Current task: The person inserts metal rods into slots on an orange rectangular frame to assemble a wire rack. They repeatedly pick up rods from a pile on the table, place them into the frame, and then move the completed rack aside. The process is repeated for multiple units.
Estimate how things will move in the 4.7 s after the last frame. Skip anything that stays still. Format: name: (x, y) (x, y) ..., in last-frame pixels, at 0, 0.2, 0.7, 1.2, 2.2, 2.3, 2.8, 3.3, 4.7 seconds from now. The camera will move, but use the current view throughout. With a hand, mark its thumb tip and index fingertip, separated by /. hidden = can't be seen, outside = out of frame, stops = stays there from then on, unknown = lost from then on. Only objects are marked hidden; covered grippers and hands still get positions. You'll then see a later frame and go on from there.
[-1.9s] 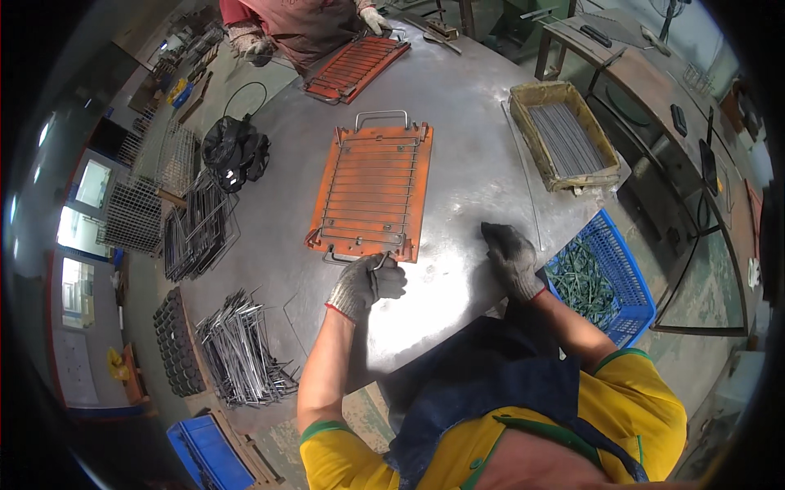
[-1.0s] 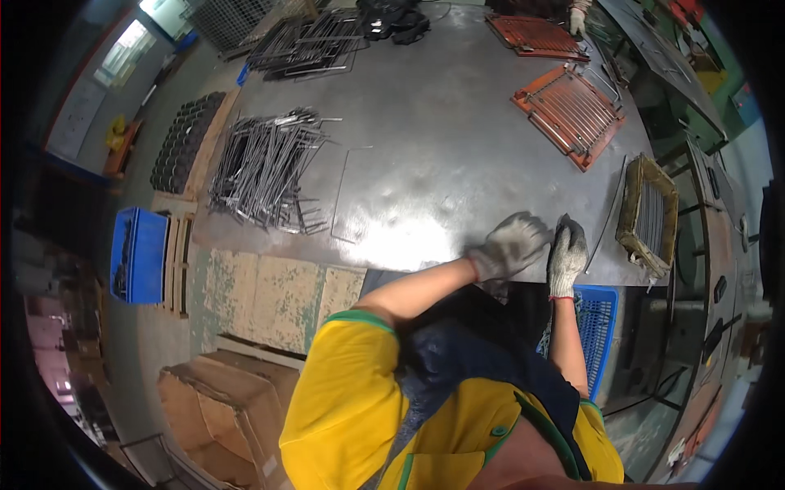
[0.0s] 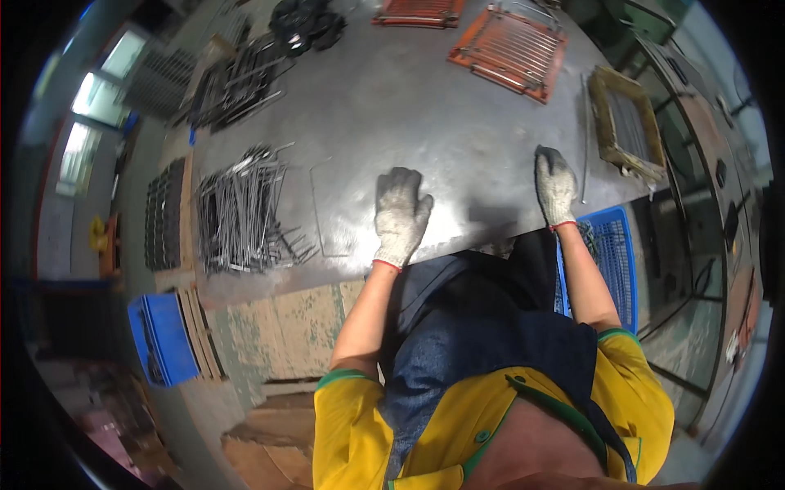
orange jig frame with wide handles: (420, 11) (420, 11) (389, 57) (416, 78) (438, 154) (432, 156) (428, 155) (433, 149) (433, 149)
bunch of straight metal rods: hidden hidden hidden hidden (625, 118) (626, 109) (635, 105) (482, 153) (460, 130)
left hand: (426, 197)/(419, 182) (415, 166)/(407, 157) (373, 104)/(382, 102) (384, 122)/(396, 120) (350, 180)/(360, 183) (348, 181)/(358, 185) (352, 183)/(361, 187) (480, 168)/(474, 147) (456, 118)/(464, 124)
right hand: (541, 154)/(543, 149) (539, 157)/(540, 150) (537, 160)/(538, 151) (533, 159)/(534, 150) (619, 123)/(622, 131) (620, 118)/(623, 130) (630, 102)/(627, 103) (499, 179)/(489, 174) (471, 148)/(458, 159)

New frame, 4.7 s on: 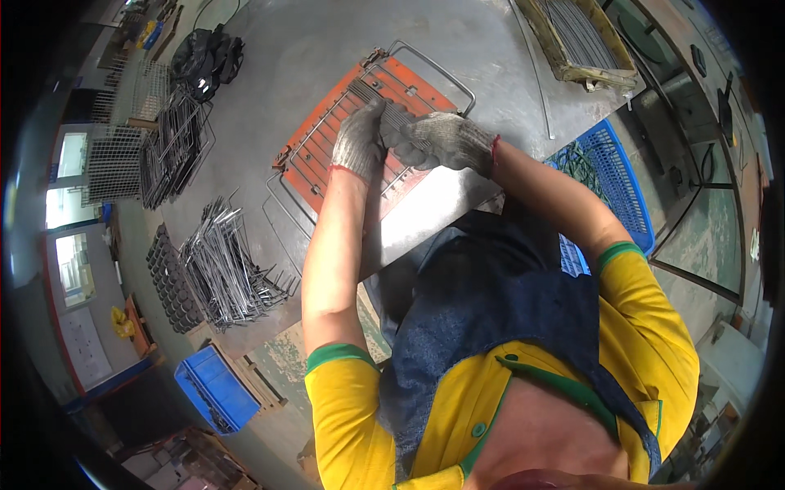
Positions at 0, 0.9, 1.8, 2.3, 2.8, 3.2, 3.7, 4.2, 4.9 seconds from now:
bunch of straight metal rods: (384, 110) (392, 122) (346, 165) (337, 186) hidden hidden hidden hidden hidden
single straight metal rod: hidden hidden hidden hidden hidden hidden (571, 35) (562, 33) (348, 167)
left hand: (375, 98)/(388, 100) (418, 115)/(409, 88) (368, 155)/(359, 125) (351, 183)/(340, 153) (301, 191)/(275, 183) (302, 194)/(281, 185) (304, 192)/(291, 180) (308, 189)/(298, 177) (339, 171)/(330, 160)
right hand: (401, 126)/(394, 142) (439, 78)/(441, 68) (450, 75)/(450, 71) (448, 74)/(449, 65) (454, 73)/(449, 65) (556, 18)/(566, 23) (568, 31)/(572, 32) (567, 34)/(568, 34) (381, 174)/(376, 168)

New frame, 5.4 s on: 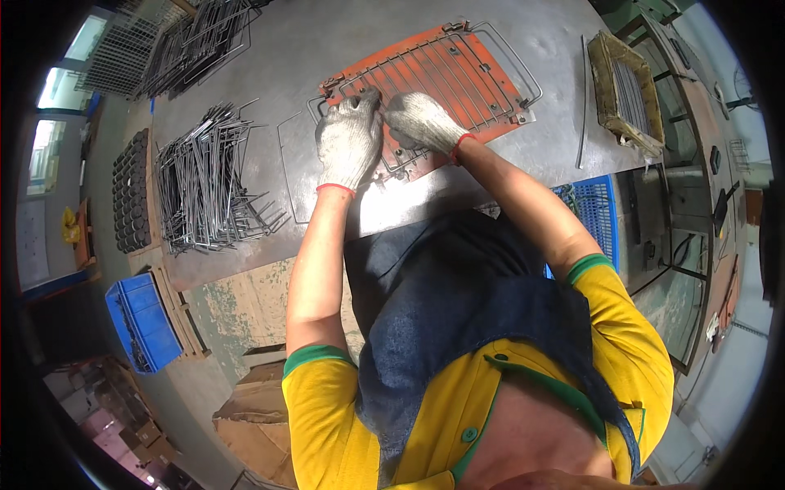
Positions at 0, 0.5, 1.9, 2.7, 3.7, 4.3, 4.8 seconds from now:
U-shaped bent metal rod: (285, 171) (285, 171) (330, 230) (488, 83) hidden hidden hidden
U-shaped bent metal rod: hidden hidden hidden hidden hidden (218, 166) (175, 173)
left hand: (376, 114)/(376, 96) (374, 114)/(375, 101) (345, 231)/(328, 216) (487, 81)/(474, 75) (352, 81)/(334, 72) (240, 167)/(233, 169) (184, 164)/(180, 167)
right hand: (392, 124)/(401, 123) (399, 122)/(396, 106) (406, 255)/(399, 239) (505, 113)/(500, 111) (534, 107)/(533, 93) (533, 105)/(531, 93) (562, 96)/(560, 84)

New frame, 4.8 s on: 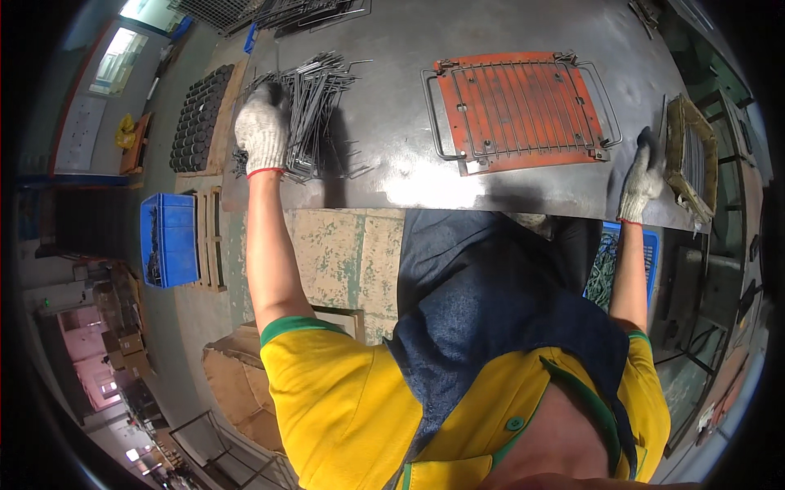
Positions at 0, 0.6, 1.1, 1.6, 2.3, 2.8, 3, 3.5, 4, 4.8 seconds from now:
orange jig frame with narrow handles: hidden hidden hidden outside outside outside outside outside outside (508, 9)
orange jig frame with wide handles: (520, 110) (520, 110) (520, 110) (523, 106) (576, 79) (609, 50) stops
U-shaped bent metal rod: (271, 98) (462, 109) (454, 114) hidden hidden hidden hidden hidden hidden hidden
left hand: (283, 92)/(278, 95) (476, 107)/(473, 108) (470, 115)/(464, 99) (448, 99)/(434, 85) (547, 107)/(552, 123) (505, 86)/(497, 72) (458, 93)/(450, 82) (456, 87)/(449, 76) (455, 87)/(448, 77) (511, 61)/(500, 37)
right hand: (635, 137)/(635, 127) (491, 160)/(486, 150) (474, 163)/(474, 151) (509, 169)/(505, 143) (587, 177)/(589, 166) (591, 149)/(591, 145) (600, 134)/(600, 133) (603, 134)/(604, 133) stops

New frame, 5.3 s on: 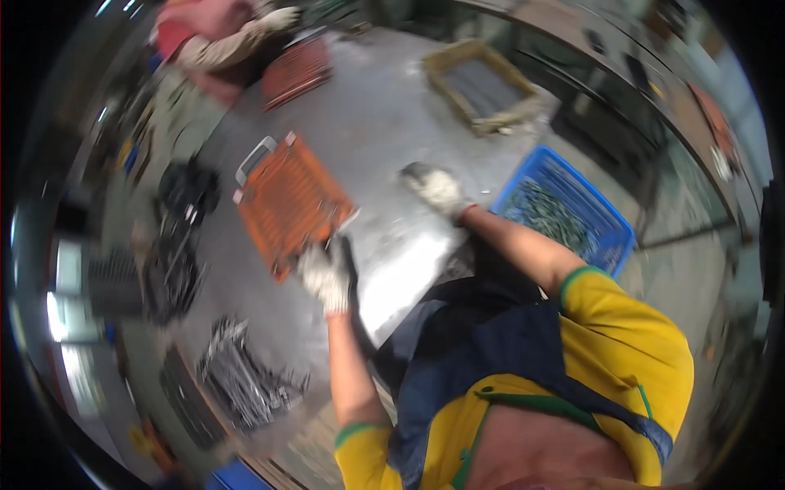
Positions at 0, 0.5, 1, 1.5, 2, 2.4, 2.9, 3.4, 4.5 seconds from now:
orange jig frame with narrow handles: (292, 205) (330, 243) (328, 252) (334, 260) (335, 256) (339, 250) stops
bunch of straight metal rods: hidden hidden (460, 87) (473, 74) (486, 64) (392, 159) (381, 242) (388, 267) (344, 222)
left hand: (338, 240)/(324, 245) (324, 322)/(293, 330) (314, 333)/(283, 330) (305, 331)/(280, 328) (297, 324)/(270, 320) (340, 260)/(315, 241) (387, 256)/(383, 238) (401, 273)/(402, 258) (336, 214)/(345, 216)
right hand: (406, 181)/(407, 171) (469, 99)/(475, 95) (467, 99)/(465, 93) (477, 83)/(483, 94) (482, 69)/(486, 74) (406, 181)/(399, 178) (397, 265)/(400, 259) (402, 285)/(385, 271) (379, 252)/(363, 248)

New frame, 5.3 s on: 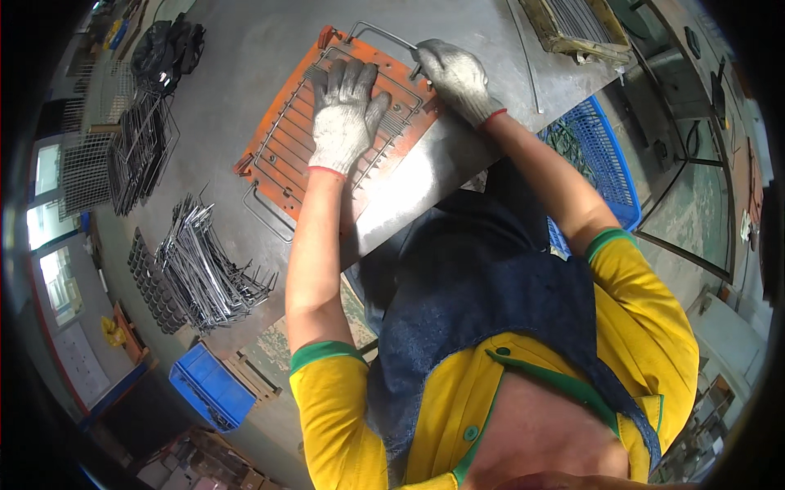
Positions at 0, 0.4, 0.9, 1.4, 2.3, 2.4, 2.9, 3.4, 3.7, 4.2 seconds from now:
bunch of straight metal rods: (353, 108) (333, 124) (316, 156) (307, 177) (336, 135) stops
left hand: (378, 96)/(363, 68) (368, 110)/(355, 84) (331, 149)/(319, 121) (316, 185)/(301, 160) (277, 178)/(263, 172) (238, 201)/(227, 197) (227, 244)/(220, 254) (207, 262)/(207, 269) (201, 269)/(202, 271) (210, 262)/(206, 266)
right hand: (418, 61)/(416, 43) (421, 65)/(419, 54) (420, 66)/(419, 52) (429, 65)/(421, 50) (431, 61)/(431, 62) (431, 62)/(431, 62) stops

